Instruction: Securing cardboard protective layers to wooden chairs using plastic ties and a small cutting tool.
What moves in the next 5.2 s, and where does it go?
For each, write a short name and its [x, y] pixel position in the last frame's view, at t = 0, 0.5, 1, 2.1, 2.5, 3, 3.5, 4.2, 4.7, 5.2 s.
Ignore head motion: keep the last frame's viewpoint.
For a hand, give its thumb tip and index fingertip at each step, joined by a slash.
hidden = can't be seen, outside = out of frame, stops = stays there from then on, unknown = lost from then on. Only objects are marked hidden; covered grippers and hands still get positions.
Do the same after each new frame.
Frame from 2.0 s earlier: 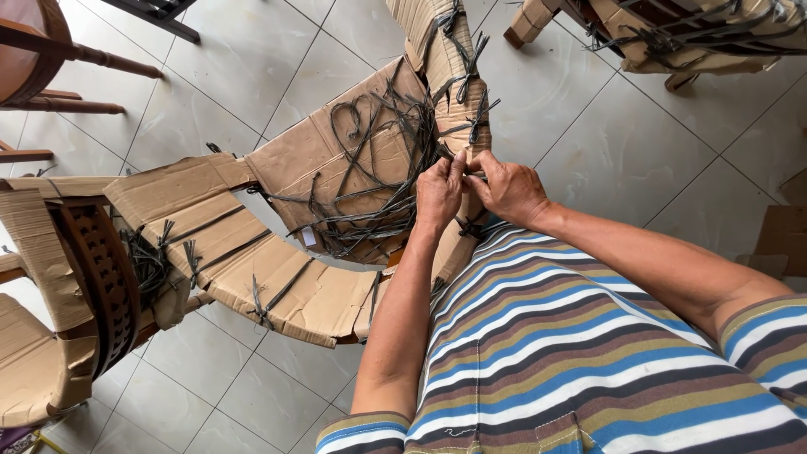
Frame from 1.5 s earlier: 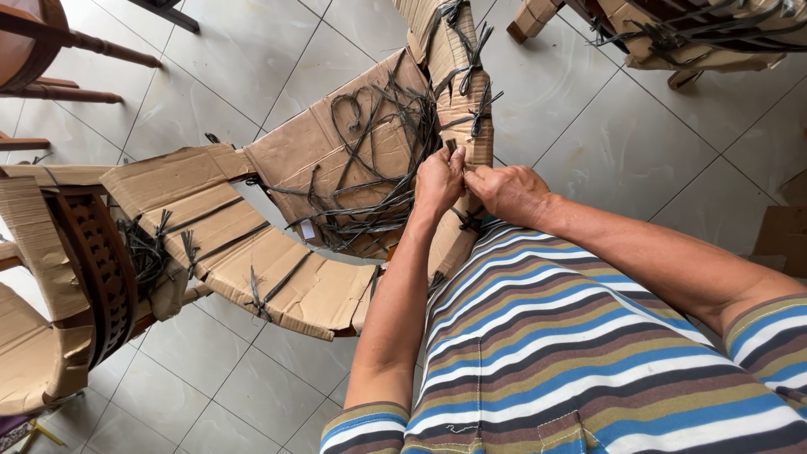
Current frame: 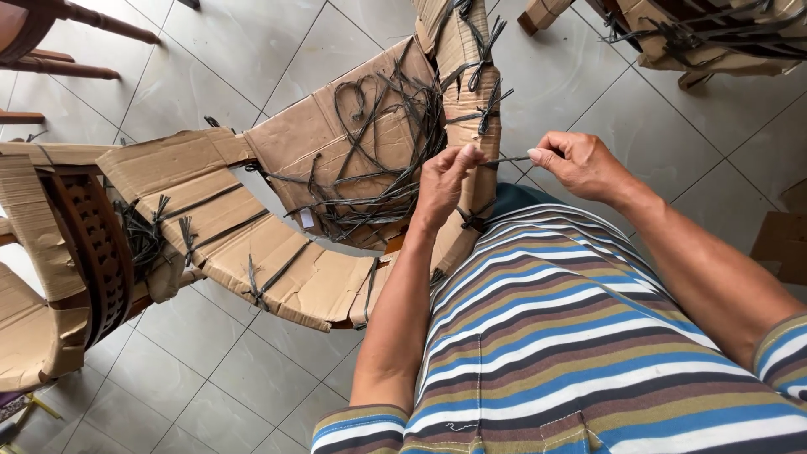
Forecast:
dark gray plastic tie: [497, 160] [477, 149] [477, 155] [480, 153] [479, 151] [472, 151] [467, 149] [468, 154] [470, 159] [472, 161]
left hand: [476, 143]/[485, 151] [490, 161]/[487, 160] [491, 156]/[491, 155] [483, 147]/[484, 158] [479, 143]/[480, 154] [471, 139]/[474, 155] [464, 136]/[467, 139] [462, 167]/[458, 128] [468, 164]/[464, 168] [473, 169]/[471, 162]
right hand: [532, 154]/[537, 164] [489, 139]/[478, 135] [488, 152]/[488, 157] [490, 148]/[491, 157] [491, 148]/[482, 154] [475, 153]/[476, 152] [474, 154]/[470, 151] [477, 159]/[476, 158] [480, 161]/[478, 166] [477, 165]/[477, 171]

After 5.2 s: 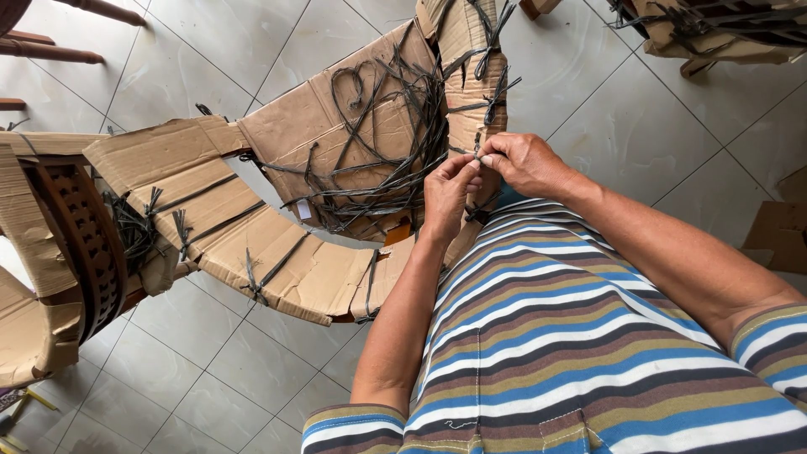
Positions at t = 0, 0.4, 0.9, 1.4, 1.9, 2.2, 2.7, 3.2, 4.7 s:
left hand: [479, 163]/[476, 155] [472, 159]/[471, 157] [473, 157]/[458, 154] [469, 162]/[447, 157] [424, 171]/[421, 171] [401, 234]/[397, 231] [360, 277]/[358, 275] [353, 275]/[354, 278] [330, 275]/[328, 277]
right hand: [483, 158]/[483, 164] [482, 160]/[482, 162] [488, 155]/[495, 157] [513, 152]/[522, 159] [521, 164]/[522, 158] [493, 179]/[500, 161] [496, 166]/[502, 162] [497, 162]/[508, 159] [380, 183]/[378, 173]

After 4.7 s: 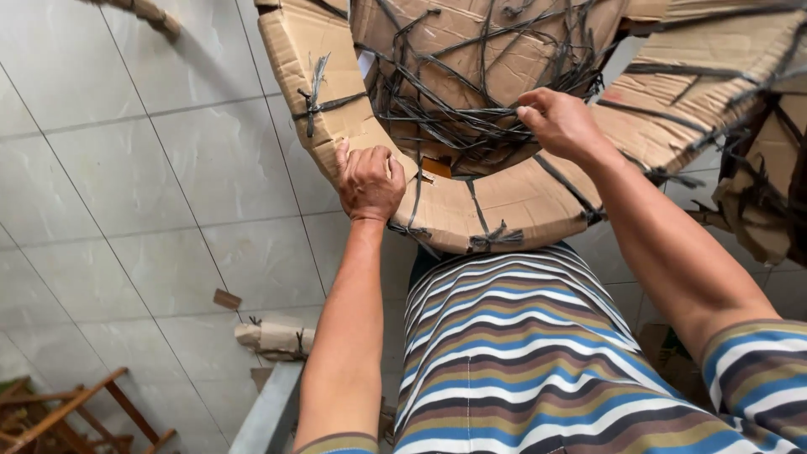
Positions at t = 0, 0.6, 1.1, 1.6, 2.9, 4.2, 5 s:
dark gray plastic tie: hidden hidden hidden [474, 86] [521, 11] [469, 112] [460, 253]
left hand: [390, 159]/[388, 158] [383, 156]/[384, 152] [382, 150]/[385, 147] [389, 164]/[387, 161] [401, 174]/[396, 165] [406, 167]/[398, 164] [405, 160]/[420, 169]
right hand: [521, 113]/[519, 100] [479, 98]/[478, 74] [467, 83]/[474, 62] [493, 110]/[479, 99] [505, 1]/outside [478, 120]/[469, 120] [496, 291]/[495, 286]

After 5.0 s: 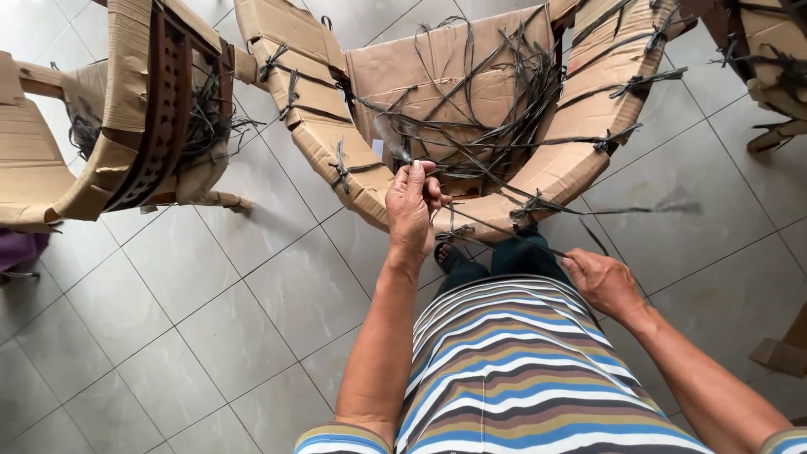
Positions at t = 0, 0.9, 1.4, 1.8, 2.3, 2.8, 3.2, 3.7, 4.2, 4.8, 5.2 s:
dark gray plastic tie: [504, 231] [478, 248] [468, 271] [483, 249] [486, 242] [483, 252] [470, 243] [505, 228] [572, 240] [515, 185] [512, 176]
left hand: [415, 162]/[430, 165] [487, 247]/[488, 257] [403, 219]/[418, 230] [472, 226]/[485, 238] [488, 243]/[490, 243] [497, 255]/[500, 250] [436, 219]/[458, 221] [479, 192]/[471, 205] [496, 163]/[492, 168] [523, 173]/[515, 182] [512, 173]/[518, 178]
right hand: [565, 262]/[564, 262] [482, 266]/[458, 221] [500, 286]/[500, 286] [504, 282]/[501, 224] [478, 249]/[460, 249] [469, 260]/[469, 282] [483, 247]/[470, 256] [544, 253]/[529, 247] [620, 252]/[614, 251] [568, 243]/[566, 241] [558, 247]/[556, 249]

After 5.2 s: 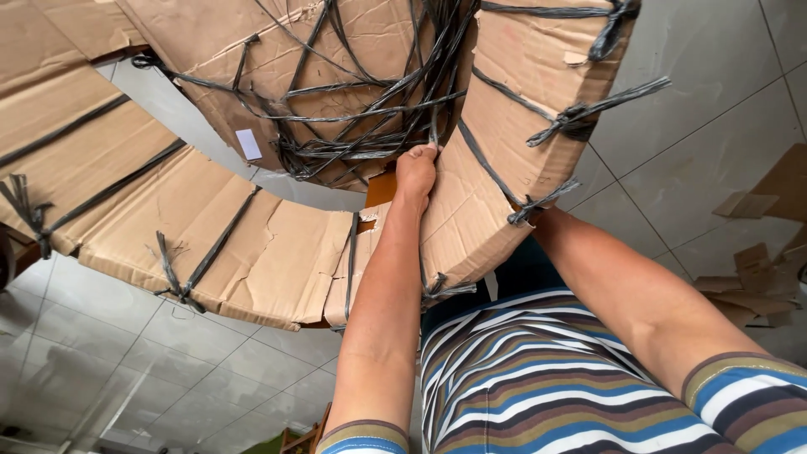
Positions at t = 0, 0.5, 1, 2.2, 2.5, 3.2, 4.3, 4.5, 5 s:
dark gray plastic tie: [434, 136] [402, 153] [459, 242] [426, 268] [447, 277] [466, 290] [445, 269] [447, 275] [446, 269]
left hand: [430, 145]/[440, 149] [394, 172]/[410, 186] [457, 248]/[456, 249] [456, 278]/[467, 282] [459, 269]/[469, 283] [471, 269]/[475, 257] [473, 274]/[482, 270] [479, 279]/[488, 275] [477, 272]/[484, 268]
right hand: [501, 215]/[501, 212] [501, 226]/[492, 221] [491, 289]/[496, 287] [543, 279]/[522, 266] [470, 282]/[477, 282] [496, 305]/[500, 309] [484, 272]/[484, 265] [483, 278]/[483, 271] [479, 271]/[469, 272]

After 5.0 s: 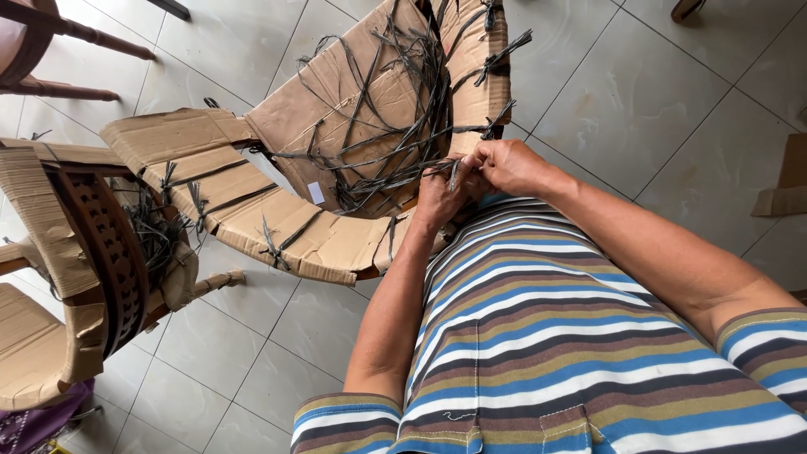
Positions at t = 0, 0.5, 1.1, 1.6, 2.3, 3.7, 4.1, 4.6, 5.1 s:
dark gray plastic tie: [456, 168] [456, 167] [475, 170] [487, 173] [476, 155] [469, 151] stops
left hand: [475, 154]/[482, 159] [474, 156]/[481, 158] [451, 162]/[454, 178] [467, 142]/[477, 168] [482, 165]/[481, 159] [473, 157]/[474, 162] [473, 153]/[474, 158] [468, 153]/[464, 150] [473, 163]/[460, 145]
right hand: [481, 169]/[475, 171] [492, 161]/[481, 160] [516, 184]/[528, 188] [515, 186]/[526, 192] [478, 146]/[470, 154] [478, 159]/[471, 156] [479, 160]/[480, 159] stops

